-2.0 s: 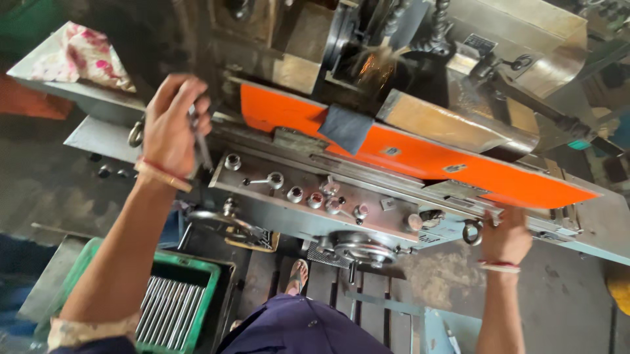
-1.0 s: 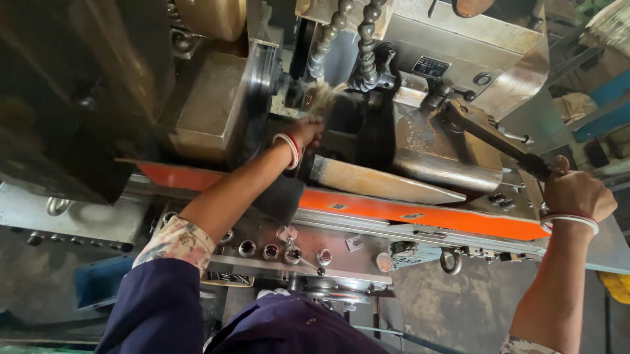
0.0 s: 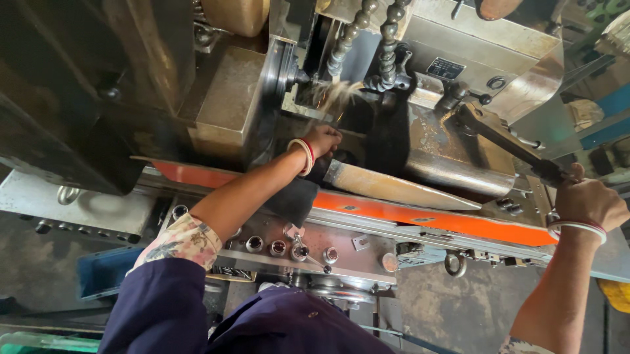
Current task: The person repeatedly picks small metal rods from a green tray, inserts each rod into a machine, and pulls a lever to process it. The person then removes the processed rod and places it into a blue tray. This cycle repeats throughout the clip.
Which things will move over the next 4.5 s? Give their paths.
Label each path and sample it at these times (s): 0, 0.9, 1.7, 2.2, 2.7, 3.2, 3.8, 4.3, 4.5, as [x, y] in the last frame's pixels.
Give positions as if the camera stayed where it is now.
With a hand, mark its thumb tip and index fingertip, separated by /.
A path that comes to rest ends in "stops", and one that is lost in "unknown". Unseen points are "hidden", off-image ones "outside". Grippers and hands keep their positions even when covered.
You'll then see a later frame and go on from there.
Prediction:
steel rod: hidden hidden [340, 133] [347, 126] [346, 127] [342, 127] [343, 109] [343, 95] [343, 90]
steel rod: hidden hidden [343, 88] [352, 93] [349, 93] [345, 93] [333, 102] hidden hidden
small metal rod clamp: hidden hidden [318, 83] [318, 83] [318, 83] [317, 83] [317, 99] [311, 95] [312, 94]
left hand: [344, 136]/[344, 136] [348, 137]/[348, 137] [348, 81]/[350, 90] [340, 69]/[346, 83] [335, 72]/[344, 83] [326, 72]/[331, 82] [332, 91]/[335, 93] [322, 79]/[321, 77] [319, 76]/[322, 76]
right hand: [579, 173]/[582, 200] [581, 171]/[583, 199] [583, 170]/[589, 199] [587, 179]/[590, 206] [587, 177]/[588, 205] [585, 183]/[585, 207] [591, 174]/[586, 193] [595, 173]/[588, 189] [583, 187]/[588, 218]

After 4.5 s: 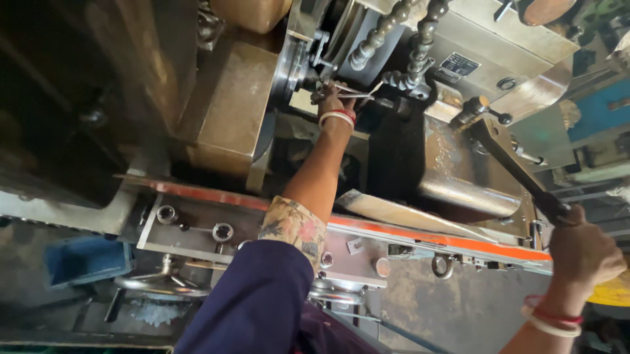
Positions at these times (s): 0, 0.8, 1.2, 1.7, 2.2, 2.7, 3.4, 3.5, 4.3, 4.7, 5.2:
steel rod: hidden hidden [197, 228] [132, 333] outside outside outside outside hidden hidden hidden
small metal gauge: hidden hidden hidden [193, 326] outside outside outside outside [222, 342] hidden hidden
small metal rod clamp: [319, 95] [255, 139] [188, 185] [107, 311] outside outside outside outside outside outside outside
left hand: [327, 74]/[329, 72] [376, 106]/[371, 101] [187, 189]/[215, 185] [116, 310]/[137, 299] outside/[113, 352] outside outside outside outside outside outside
right hand: [581, 214]/[579, 241] [350, 247]/[352, 242] [338, 280]/[344, 256] [208, 326]/[190, 322] outside outside outside outside [220, 339]/[221, 336] [336, 252]/[354, 241] [194, 247]/[194, 210]

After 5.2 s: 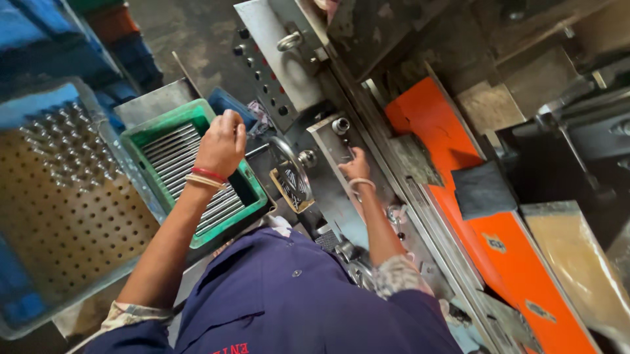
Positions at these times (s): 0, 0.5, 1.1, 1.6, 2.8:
steel rod: hidden [256, 130] [167, 156] [98, 177] [80, 177]
steel rod: hidden hidden hidden [216, 198] [210, 161]
small metal rod clamp: [253, 148] [263, 134] hidden hidden [227, 163]
left hand: [244, 125]/[237, 122] [246, 113]/[244, 130] [210, 129]/[211, 144] [105, 170]/[102, 180] [178, 140]/[188, 148]
right hand: [335, 163]/[355, 141] [270, 132]/[267, 147] [230, 147]/[234, 152] [231, 191]/[227, 189] [226, 170]/[238, 171]

